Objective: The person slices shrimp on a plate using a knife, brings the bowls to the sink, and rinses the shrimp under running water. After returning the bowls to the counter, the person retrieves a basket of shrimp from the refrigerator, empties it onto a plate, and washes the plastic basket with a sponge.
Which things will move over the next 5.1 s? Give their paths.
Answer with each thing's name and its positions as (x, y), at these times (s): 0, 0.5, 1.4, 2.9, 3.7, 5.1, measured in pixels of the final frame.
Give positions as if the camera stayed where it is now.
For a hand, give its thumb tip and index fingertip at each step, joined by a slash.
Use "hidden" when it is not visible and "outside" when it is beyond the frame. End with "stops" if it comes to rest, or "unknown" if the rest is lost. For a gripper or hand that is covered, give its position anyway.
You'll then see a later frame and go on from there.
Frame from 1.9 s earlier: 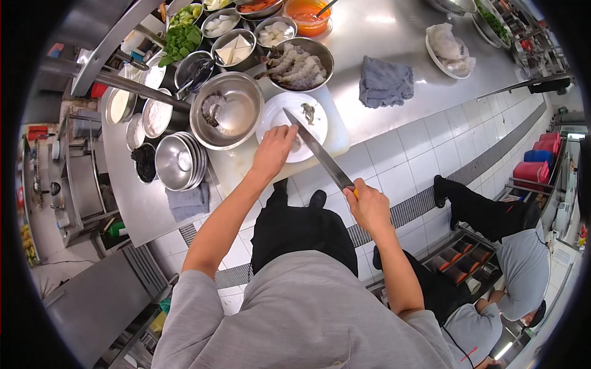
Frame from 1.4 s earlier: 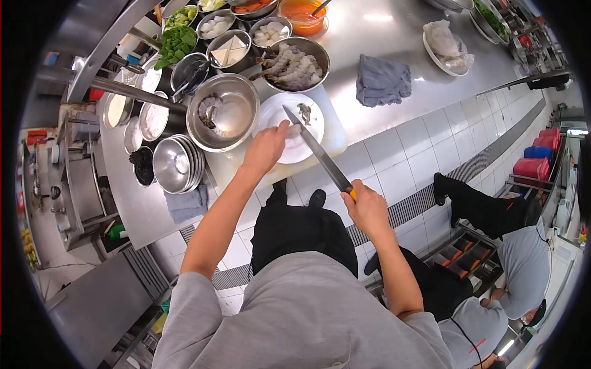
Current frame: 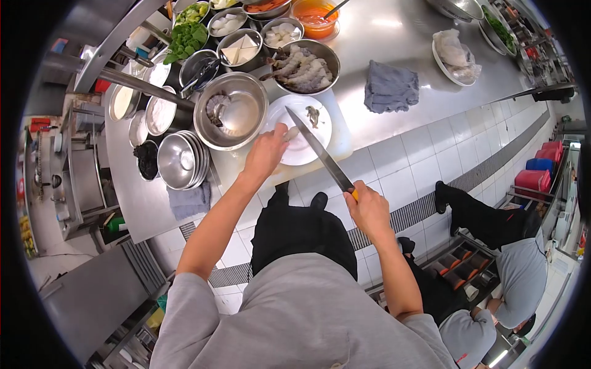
long knife with yellow handle: (330, 164) (328, 162) (325, 158) (328, 178) (318, 163) (307, 165)
raw peeled shrimp: (290, 135) (298, 135) stops
left hand: (286, 141)/(285, 126) (291, 140)/(298, 131) (293, 139)/(300, 128) (291, 140)/(294, 134) (294, 141)/(298, 134) (284, 147)/(286, 141)
right hand: (348, 192)/(357, 190) (344, 192)/(351, 192) (342, 188)/(347, 188) (346, 209)/(353, 210) (333, 193)/(339, 193) (323, 194)/(330, 193)

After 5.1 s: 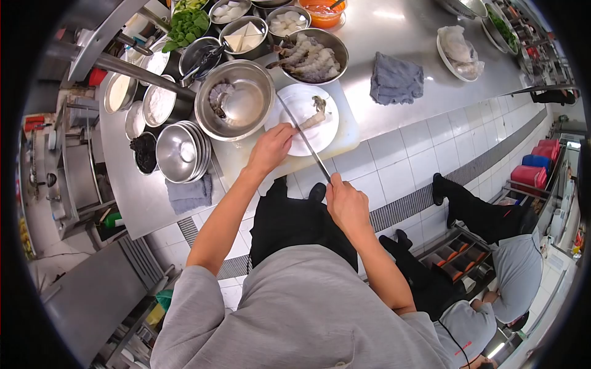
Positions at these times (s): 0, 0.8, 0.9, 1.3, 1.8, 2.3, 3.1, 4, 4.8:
long knife with yellow handle: (315, 156) (356, 162) (356, 163) (342, 166) (340, 173) (349, 173) (344, 169) (343, 184) (349, 186)
raw peeled shrimp: (219, 95) (219, 95) (219, 95) (232, 90) (254, 83) (303, 119) (307, 110) (303, 111) (303, 119)
left hand: (291, 137)/(293, 131) (295, 57)/(297, 48) (278, 59)/(279, 50) (230, 89)/(234, 80) (257, 87)/(259, 72) (305, 132)/(303, 122) (303, 115)/(304, 106) (298, 120)/(300, 114) (298, 106)/(307, 100)
right hand: (331, 185)/(338, 185) (363, 203)/(371, 204) (363, 202)/(371, 203) (354, 199)/(362, 200) (350, 204)/(358, 203) (364, 201)/(370, 204) (359, 183)/(363, 198) (360, 202)/(365, 216) (365, 204)/(369, 219)

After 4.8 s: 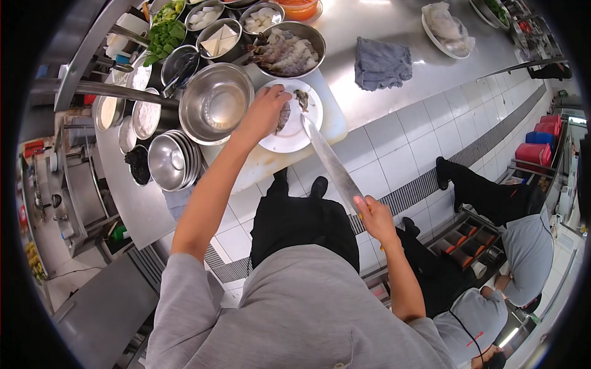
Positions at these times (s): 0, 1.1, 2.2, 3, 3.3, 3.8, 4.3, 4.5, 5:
long knife with yellow handle: (340, 178) (337, 176) (346, 155) (339, 154) (347, 164) (340, 164) (330, 161) stops
left hand: (278, 102)/(286, 95) (280, 121)/(280, 114) (283, 132)/(275, 125) (283, 130)/(278, 123) (283, 138)/(292, 126) (280, 121)/(276, 108) (279, 127)/(282, 116) (283, 124)/(285, 113) (285, 125)/(289, 113)
right hand: (357, 196)/(364, 211) (359, 195)/(369, 205) (365, 170)/(377, 181) (361, 170)/(375, 179) (368, 181)/(380, 190) (360, 182)/(370, 191) (347, 193)/(355, 190) (346, 187)/(353, 186) (351, 196)/(356, 195)

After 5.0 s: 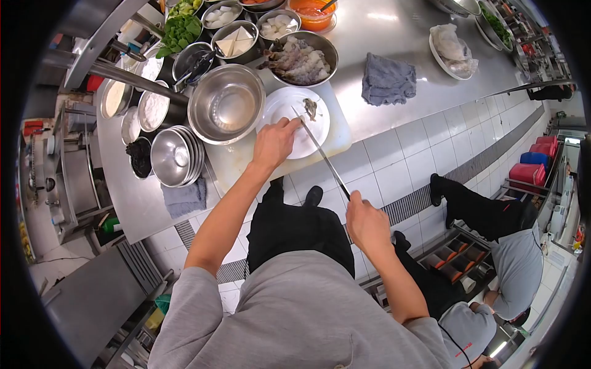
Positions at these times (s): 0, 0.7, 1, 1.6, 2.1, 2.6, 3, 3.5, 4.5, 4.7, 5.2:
long knife with yellow handle: (333, 171) (321, 157) (329, 170) (318, 157) (315, 158) (314, 162) (311, 161) (318, 173) (374, 124) (362, 111) (341, 92)
raw peeled shrimp: (299, 121) (300, 121) (300, 122) (301, 122) (301, 123) (300, 124) (299, 122) (300, 124) (223, 90) (229, 88) hidden
left hand: (293, 132)/(298, 120) (292, 132)/(295, 123) (290, 133)/(295, 124) (292, 133)/(295, 126) (288, 136)/(290, 128) (283, 137)/(285, 130) (282, 138)/(285, 132) (282, 139)/(283, 134) (229, 100)/(220, 89) (237, 96)/(228, 87) (291, 75)/(289, 63)
right hand: (353, 205)/(358, 204) (337, 187)/(343, 187) (346, 203)/(352, 203) (333, 187)/(340, 187) (328, 185)/(335, 185) (330, 190)/(335, 189) (326, 189)/(333, 190) (337, 203)/(344, 203) (393, 145)/(404, 138) (368, 124)/(376, 111) (345, 107)/(345, 95)

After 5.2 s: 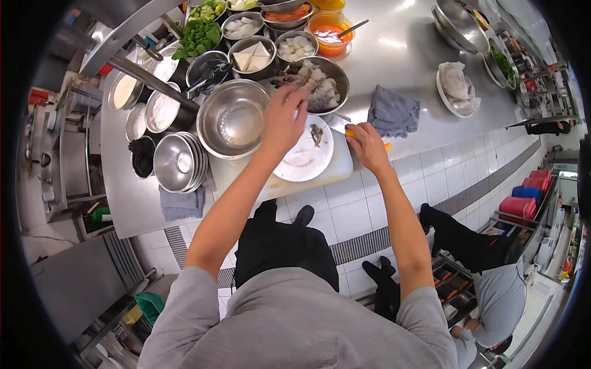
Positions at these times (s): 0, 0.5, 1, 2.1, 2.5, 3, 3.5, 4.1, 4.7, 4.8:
long knife with yellow handle: (348, 123) (337, 120) (339, 118) (330, 121) stops
round white plate: (299, 148) (299, 148) (297, 146) (288, 187) (247, 238) (188, 271) (176, 271) (150, 310) (143, 358) (144, 358)
clump of dark shrimp scraps: (317, 135) (317, 135) (317, 135) (302, 172) (255, 226) (181, 259) (165, 260) (137, 310) hidden hidden
left hand: (305, 102)/(305, 91) (249, 166)/(246, 165) (273, 162)/(265, 162) (268, 203)/(265, 195) (232, 256)/(227, 242) (188, 289)/(181, 279) (182, 290)/(175, 283) (160, 320)/(158, 319) (151, 361)/(152, 362) (152, 363)/(153, 364)
right hand: (350, 137)/(351, 125) (339, 126)/(339, 114) (338, 126)/(342, 109) (332, 160)/(330, 152) (320, 178)/(319, 171) (336, 102)/(341, 106) (231, 216)/(232, 214) (144, 303)/(139, 304) (136, 332)/(136, 332) (135, 334)/(136, 334)

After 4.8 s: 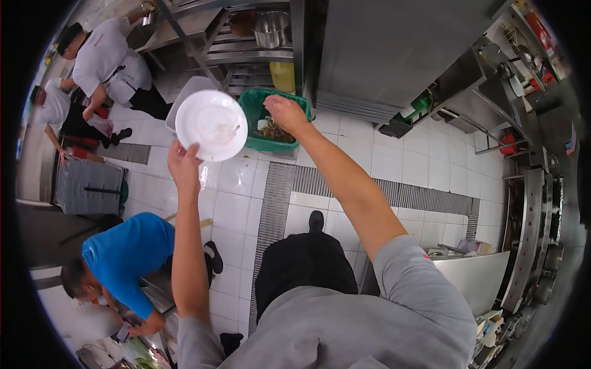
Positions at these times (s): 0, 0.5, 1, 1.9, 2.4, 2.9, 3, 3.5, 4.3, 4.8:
round white plate: (211, 125) (264, 148) (353, 174) (427, 262) (430, 268) (429, 265) (430, 266) (436, 247) (493, 159) (504, 107)
steel bowl of raw shrimp: outside outside outside outside outside outside outside outside (478, 284) (512, 215)
large steel mixing bowl: outside outside outside outside outside outside outside outside (485, 274) (515, 207)
left hand: (196, 140)/(193, 138) (249, 164)/(244, 152) (333, 175)/(339, 161) (419, 268)/(423, 254) (423, 277)/(428, 259) (422, 274)/(425, 256) (423, 275)/(427, 257) (428, 251)/(432, 239) (484, 150)/(482, 145) (500, 100)/(496, 96)
right hand: (266, 107)/(266, 104) (340, 121)/(345, 104) (423, 343)/(425, 341) outside outside outside outside outside (472, 300)/(475, 304) (512, 230)/(515, 233)

